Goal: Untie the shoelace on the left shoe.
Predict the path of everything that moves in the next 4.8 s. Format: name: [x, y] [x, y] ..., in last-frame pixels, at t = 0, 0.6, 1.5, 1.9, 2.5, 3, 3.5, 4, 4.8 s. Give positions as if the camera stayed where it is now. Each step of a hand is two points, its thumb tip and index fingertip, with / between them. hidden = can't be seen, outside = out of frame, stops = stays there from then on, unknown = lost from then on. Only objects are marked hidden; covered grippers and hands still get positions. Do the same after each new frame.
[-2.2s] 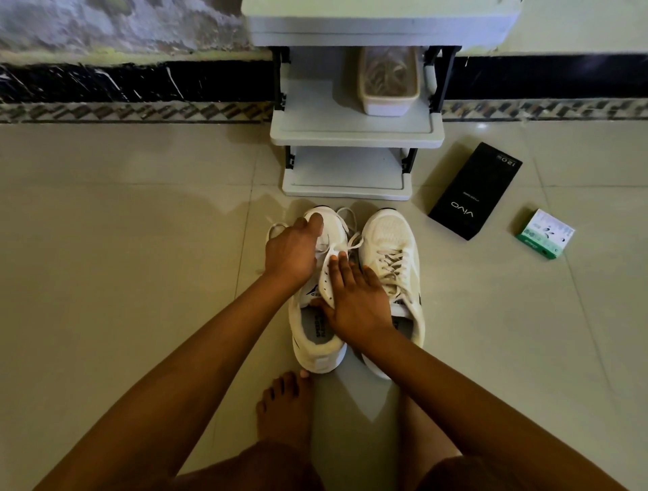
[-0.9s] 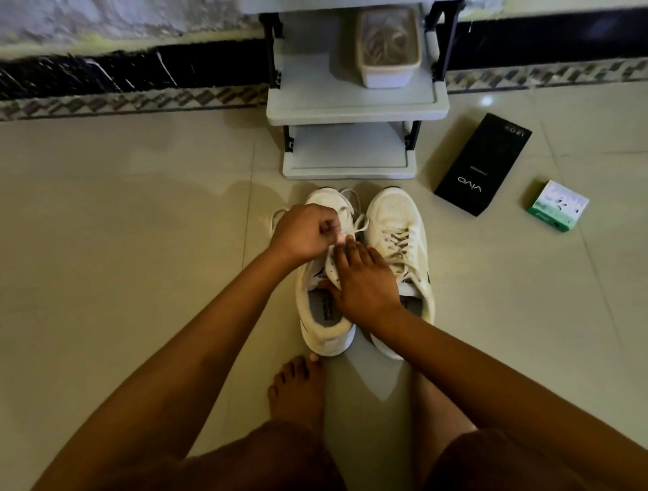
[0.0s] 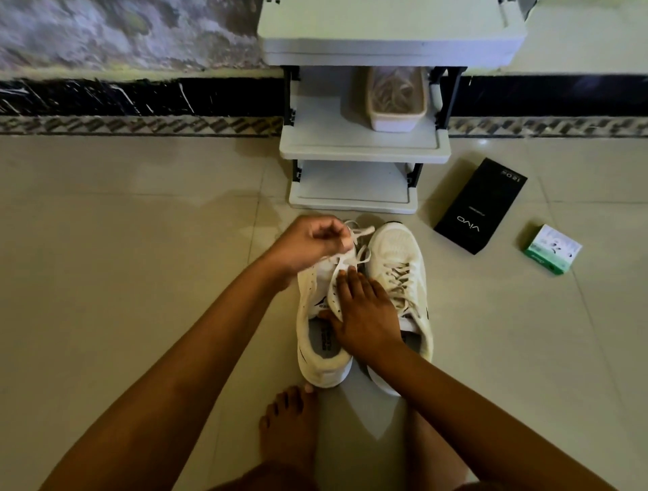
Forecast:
white shoelace: [354, 241] [350, 251] [359, 255] [353, 241] [350, 253] [361, 253] [362, 250] [345, 282] [335, 281]
left hand: [350, 243]/[353, 241] [322, 258]/[321, 255] [324, 257]/[319, 249] [347, 239]/[342, 231] [331, 259]/[323, 249] [333, 243]/[340, 226] [329, 253]/[327, 247] [318, 235]/[341, 229] [317, 265]/[316, 261]

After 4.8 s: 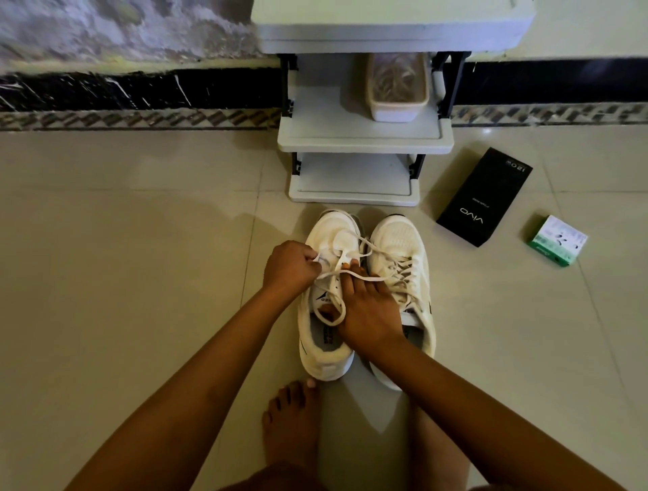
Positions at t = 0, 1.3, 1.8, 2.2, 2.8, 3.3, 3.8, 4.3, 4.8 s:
white shoelace: [336, 275] [342, 226] [346, 223] [355, 236] [363, 235] [369, 242] [362, 261] [358, 200] [360, 252]
left hand: [318, 260]/[317, 255] [326, 292]/[321, 251] [335, 310]/[319, 260] [338, 313]/[321, 260] stops
right hand: [324, 299]/[344, 259] [353, 237]/[346, 219] [349, 201]/[346, 208] [369, 238]/[371, 251] [374, 214]/[371, 220] [381, 233]/[376, 232] [369, 268]/[365, 255] [349, 195]/[341, 196] [356, 256]/[362, 252]

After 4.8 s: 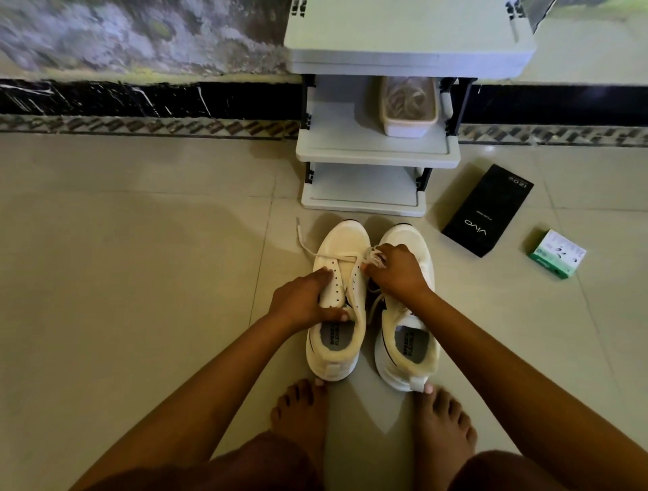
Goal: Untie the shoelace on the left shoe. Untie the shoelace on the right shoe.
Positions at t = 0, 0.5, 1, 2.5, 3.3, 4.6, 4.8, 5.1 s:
white shoelace: [370, 257] [367, 253] [385, 224] [414, 219] [511, 290] [500, 307] stops
white shoelace: [380, 300] [380, 300] [380, 300] [380, 300] [380, 300] [380, 300] [380, 300] [403, 287]
left hand: [350, 312]/[329, 266] [350, 312]/[329, 266] [350, 311]/[331, 266] [349, 307]/[325, 267] [331, 268]/[337, 242] [391, 318]/[390, 296] [409, 321]/[396, 288] [393, 309]/[387, 296]
right hand: [365, 261]/[371, 258] [376, 260]/[373, 252] [376, 226]/[368, 233] [404, 211]/[404, 222] [506, 292]/[506, 297] [426, 310]/[431, 285] [412, 313]/[422, 283] [415, 314]/[412, 297]

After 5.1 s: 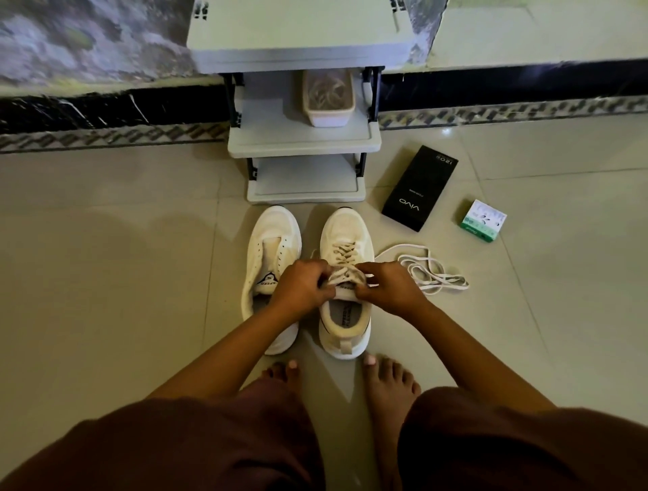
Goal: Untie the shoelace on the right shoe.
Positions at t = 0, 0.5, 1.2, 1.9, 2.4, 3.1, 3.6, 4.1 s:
left hand: [335, 286]/[329, 276] [337, 289]/[335, 250] [332, 287]/[317, 282] [350, 274]/[355, 273] [335, 297]/[335, 286] [347, 286]/[353, 275] [355, 282]/[359, 277] [344, 289]/[341, 283]
right hand: [355, 289]/[353, 274] [340, 291]/[337, 252] [351, 291]/[365, 277] [345, 290]/[353, 258] stops

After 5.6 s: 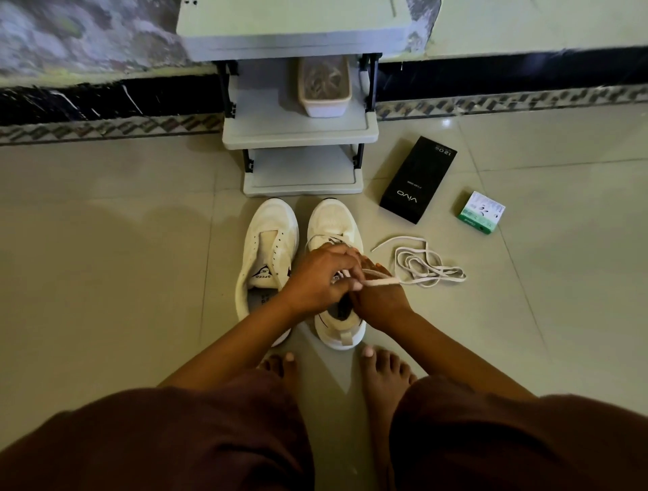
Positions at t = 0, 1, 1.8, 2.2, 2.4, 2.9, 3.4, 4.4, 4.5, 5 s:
white shoelace: [356, 273] [346, 267] [354, 270] [344, 267] stops
left hand: [360, 281]/[362, 279] [335, 289]/[333, 261] [351, 290]/[356, 281] [324, 286]/[315, 256] [327, 281]/[319, 255] [326, 277]/[315, 255] [323, 278]/[318, 260] [321, 276]/[317, 256] [322, 277]/[318, 259] [322, 280]/[321, 274]

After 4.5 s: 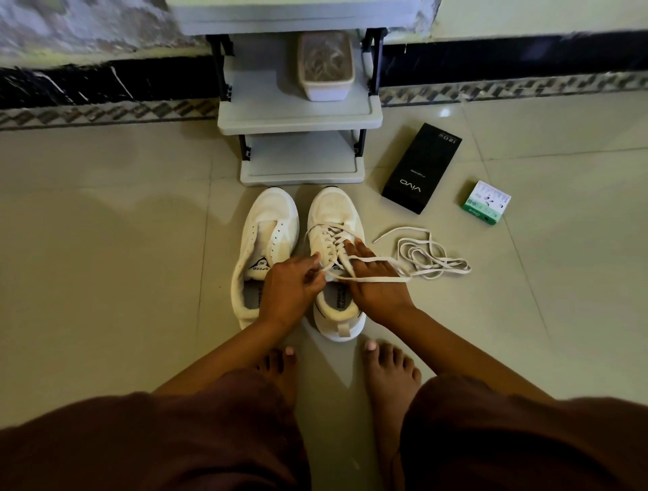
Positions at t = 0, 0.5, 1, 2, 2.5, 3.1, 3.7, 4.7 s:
white shoelace: [343, 258] [342, 258] [347, 257] [336, 242] [333, 242] [334, 242] [331, 243] [330, 250]
left hand: [324, 269]/[319, 250] [323, 272]/[322, 266] [338, 271]/[335, 268] [332, 280]/[325, 250] [334, 275]/[324, 249] [335, 266]/[325, 262] [335, 281]/[326, 269] [340, 281]/[328, 267]
right hand: [342, 274]/[345, 241] [345, 272]/[346, 239] [343, 272]/[346, 239] [342, 274]/[345, 257] [332, 253]/[331, 255] [328, 256]/[324, 259] [328, 260]/[331, 262] [335, 280]/[337, 257]

